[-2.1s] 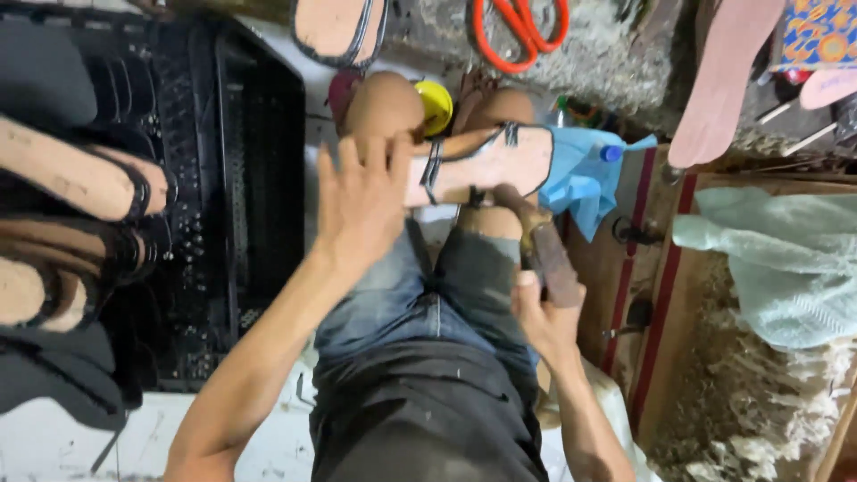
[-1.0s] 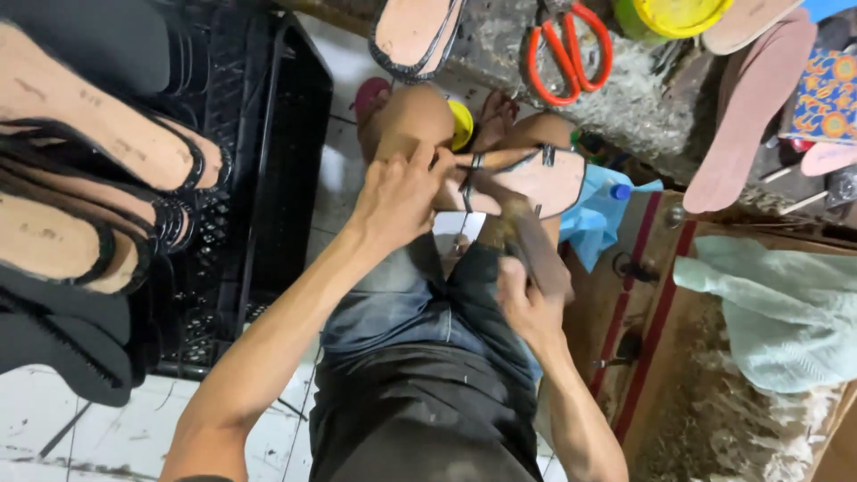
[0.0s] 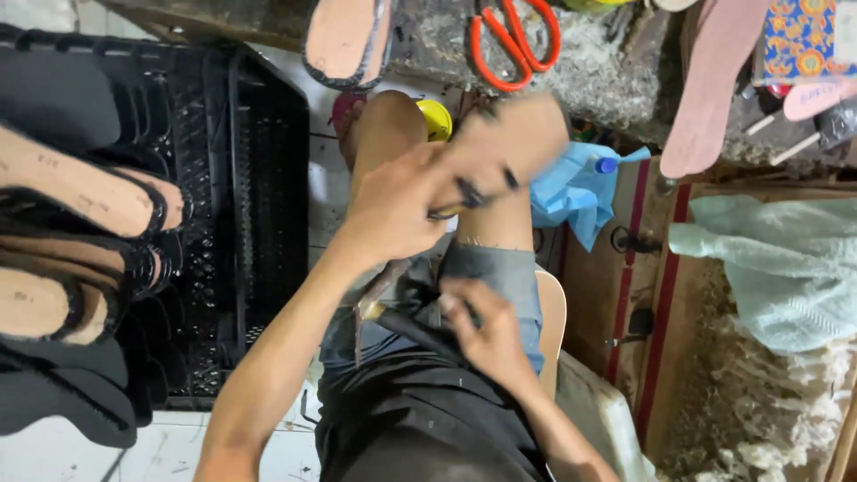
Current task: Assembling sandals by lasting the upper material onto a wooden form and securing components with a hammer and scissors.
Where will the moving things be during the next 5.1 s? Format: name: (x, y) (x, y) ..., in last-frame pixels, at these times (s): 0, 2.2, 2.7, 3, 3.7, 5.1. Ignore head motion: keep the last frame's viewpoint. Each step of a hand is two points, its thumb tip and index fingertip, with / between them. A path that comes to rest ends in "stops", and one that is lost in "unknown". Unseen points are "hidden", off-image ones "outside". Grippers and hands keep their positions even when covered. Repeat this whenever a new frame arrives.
black-strapped sandal on wooden last: (485, 163) (449, 191) (449, 196) (459, 190) (465, 196) (479, 178)
metal shank strip: hidden hidden outside outside (460, 160) (472, 189)
left hand: (444, 216)/(468, 150) outside outside (363, 3)/(383, 2) (408, 222)/(415, 178) (425, 187)/(421, 158)
right hand: (443, 304)/(437, 288) (508, 207)/(520, 178) (506, 210)/(520, 180) (527, 201)/(540, 171) (508, 189)/(508, 175) (450, 285)/(456, 265)

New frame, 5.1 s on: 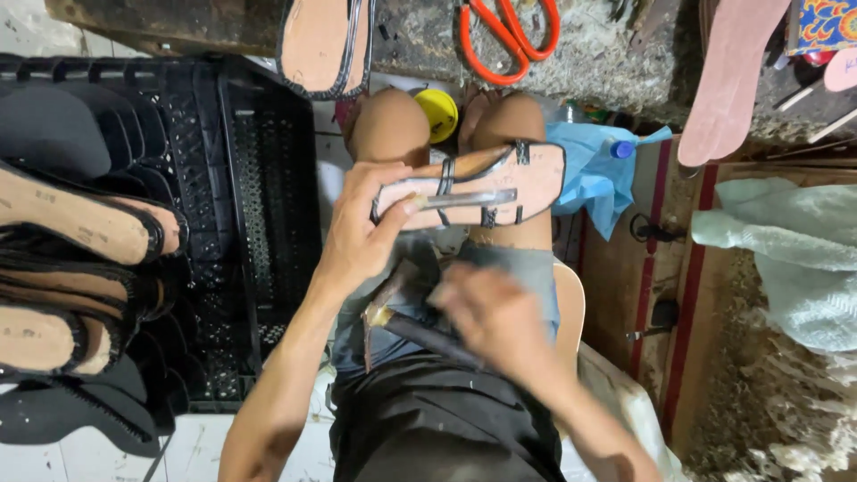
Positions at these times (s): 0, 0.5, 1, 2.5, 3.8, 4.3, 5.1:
black-strapped sandal on wooden last: (469, 187) (473, 188) (479, 182) (525, 219) (477, 213) stops
cobbler's hammer with black handle: (406, 327) (609, 322) (498, 237) (421, 334) stops
pink insole: (730, 67) (730, 67) (730, 67) (776, 56) (626, 206) (646, 279) (513, 276)
second pink insole: hidden hidden hidden hidden (555, 96) (546, 88) (724, 64)
left hand: (412, 201)/(406, 171) (416, 203)/(400, 172) (416, 203)/(399, 179) (573, 218)/(563, 204) (550, 232)/(566, 215) (534, 284)/(549, 274) (462, 276)/(477, 243)
right hand: (446, 299)/(452, 277) (548, 338)/(550, 295) (491, 271)/(501, 251) (735, 131)/(744, 124) (613, 108)/(616, 101) (587, 91)/(594, 83) (517, 298)/(530, 246)

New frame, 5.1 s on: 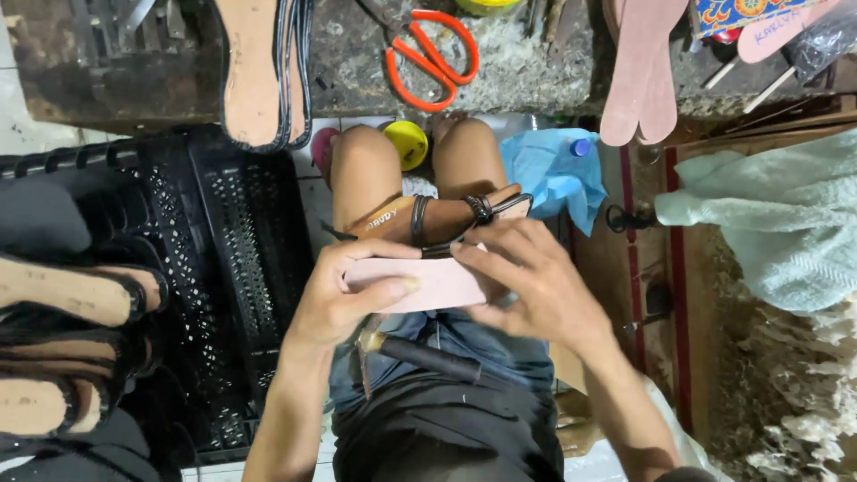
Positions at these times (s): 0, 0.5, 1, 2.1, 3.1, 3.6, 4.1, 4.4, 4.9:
black-strapped sandal on wooden last: (431, 225) (431, 225) (431, 225) (431, 225) (416, 225) (410, 211) (410, 206) (407, 204) (416, 210)
metal shank strip: hidden (433, 262) (433, 262) (433, 262) (381, 238) hidden hidden hidden hidden
pink insole: (439, 283) (375, 291) (383, 313) (410, 336) (421, 208) (409, 234) (409, 232) (405, 230) (397, 224)
left hand: (401, 289)/(417, 257) (414, 307)/(408, 285) (393, 345)/(387, 277) (389, 350)/(381, 296) (374, 263)/(354, 215) (385, 270)/(356, 209) (375, 252)/(367, 221) (377, 252)/(370, 224) (370, 244)/(365, 225)
right hand: (456, 303)/(457, 253) (405, 344)/(420, 291) (424, 361)/(424, 329) (420, 363)/(422, 330) (450, 251)/(457, 196) (448, 247)/(438, 214) (445, 244)/(436, 211) (441, 241)/(436, 210) (367, 210)/(357, 155)

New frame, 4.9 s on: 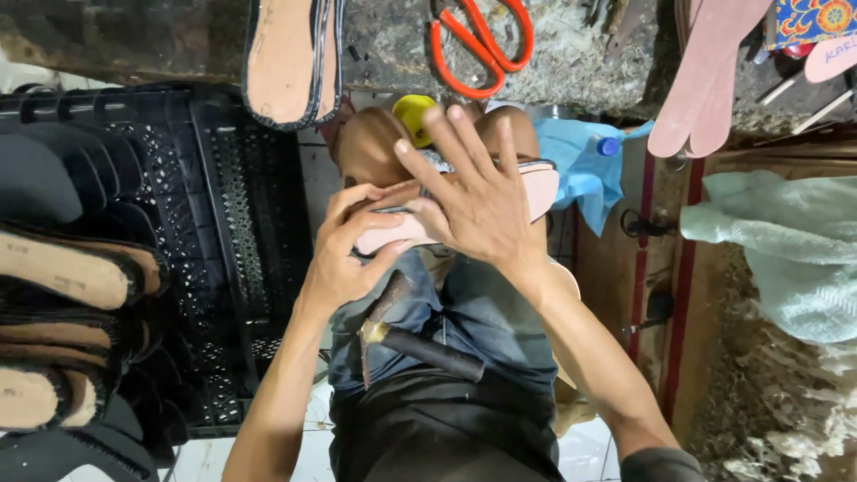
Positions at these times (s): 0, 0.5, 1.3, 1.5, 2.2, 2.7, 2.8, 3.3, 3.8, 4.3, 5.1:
black-strapped sandal on wooden last: (453, 208) (461, 220) (468, 198) (471, 194) (475, 211) (466, 236) (450, 233) (451, 208) (439, 203) (446, 216) (469, 249)
cobbler's hammer with black handle: (402, 343) (408, 345) (569, 256) (573, 220) (581, 240) (572, 340) (540, 342) (508, 328) (500, 297) (515, 308) (605, 324)
pink insole: (435, 224) (485, 230) (491, 209) (489, 207) (490, 223) (478, 231) (455, 226) (456, 204) (445, 193) (450, 207) (484, 246)
left hand: (404, 242)/(401, 222) (445, 245)/(457, 187) (426, 226)/(458, 166) (429, 232)/(462, 163) (431, 247)/(464, 179) (461, 273)/(435, 201) (453, 257)/(412, 205) (463, 242)/(411, 194) (452, 233)/(399, 195) (451, 244)/(403, 204) (450, 312)/(443, 205)
right hand: (405, 205)/(401, 144) (435, 329)/(445, 315) (536, 286)/(535, 278) (552, 242)/(551, 244) (562, 270)/(550, 300) (531, 345)/(549, 316) (500, 348)/(512, 323) (475, 307)/(483, 302) (468, 265)/(477, 267) (482, 300)/(494, 288) (553, 318)/(559, 299)

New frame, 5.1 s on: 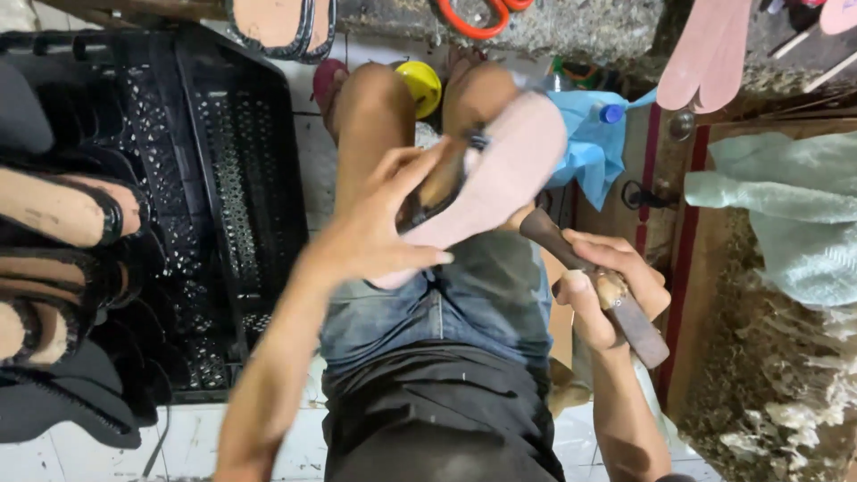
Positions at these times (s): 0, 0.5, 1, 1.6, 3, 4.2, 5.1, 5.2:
black-strapped sandal on wooden last: (469, 187) (433, 166) (417, 139) (401, 128) (401, 140) (441, 168) (444, 163) (449, 171)
cobbler's hammer with black handle: (605, 288) (552, 210) (491, 155) (420, 141) (416, 147) (427, 237) (488, 260) (529, 265)
pink insole: (485, 190) (434, 178) (407, 154) (373, 148) (360, 165) (457, 177) (456, 176) (470, 181)
left hand: (446, 261)/(442, 146) (403, 198)/(352, 138) (396, 169)/(353, 117) (383, 164)/(347, 125) (393, 166)/(359, 133) (429, 181)/(439, 152) (432, 193)/(440, 136) (429, 207)/(442, 138)
right hand: (556, 260)/(562, 242) (507, 197)/(514, 178) (451, 154)/(453, 146) (391, 137)/(393, 135) (360, 140)/(375, 136) (395, 240)/(404, 236) (476, 273)/(487, 266) (507, 274)/(526, 262)

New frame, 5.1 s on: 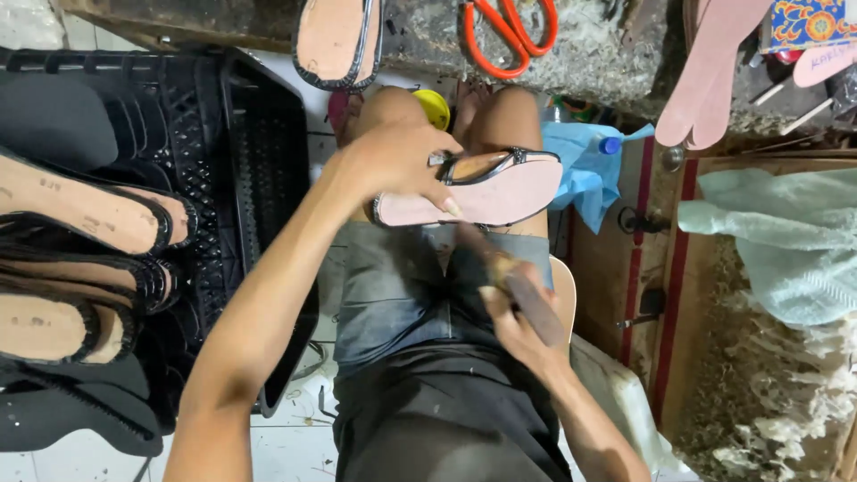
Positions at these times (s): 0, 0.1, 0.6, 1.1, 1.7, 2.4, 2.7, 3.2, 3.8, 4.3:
black-strapped sandal on wooden last: (469, 189) (472, 196) (478, 191) (486, 185) (499, 179) (495, 184) (480, 178) stops
cobbler's hammer with black handle: (506, 277) (545, 282) (524, 276) (560, 262) (596, 314) (567, 221) (571, 205) (545, 307) (564, 264) (542, 239)
pink insole: (479, 201) (491, 206) (495, 198) (512, 191) (523, 191) (513, 197) (491, 189) (494, 185) (486, 188) (491, 194)
left hand: (458, 215)/(465, 165) (452, 228)/(466, 166) (431, 178)/(460, 153) (452, 178)/(495, 153) (462, 166)/(504, 140) (447, 199)/(502, 143) (419, 187)/(445, 146) (422, 158)/(436, 146) (435, 160)/(430, 157) (415, 192)/(439, 154)
right hand: (495, 289)/(505, 283) (525, 290)/(542, 279) (497, 294)/(502, 285) (531, 280)/(525, 286) (554, 311)/(546, 296) (537, 230)/(541, 250) (550, 230)/(537, 268) (506, 295)/(501, 298) (519, 277)/(521, 279) (513, 261)/(523, 271)

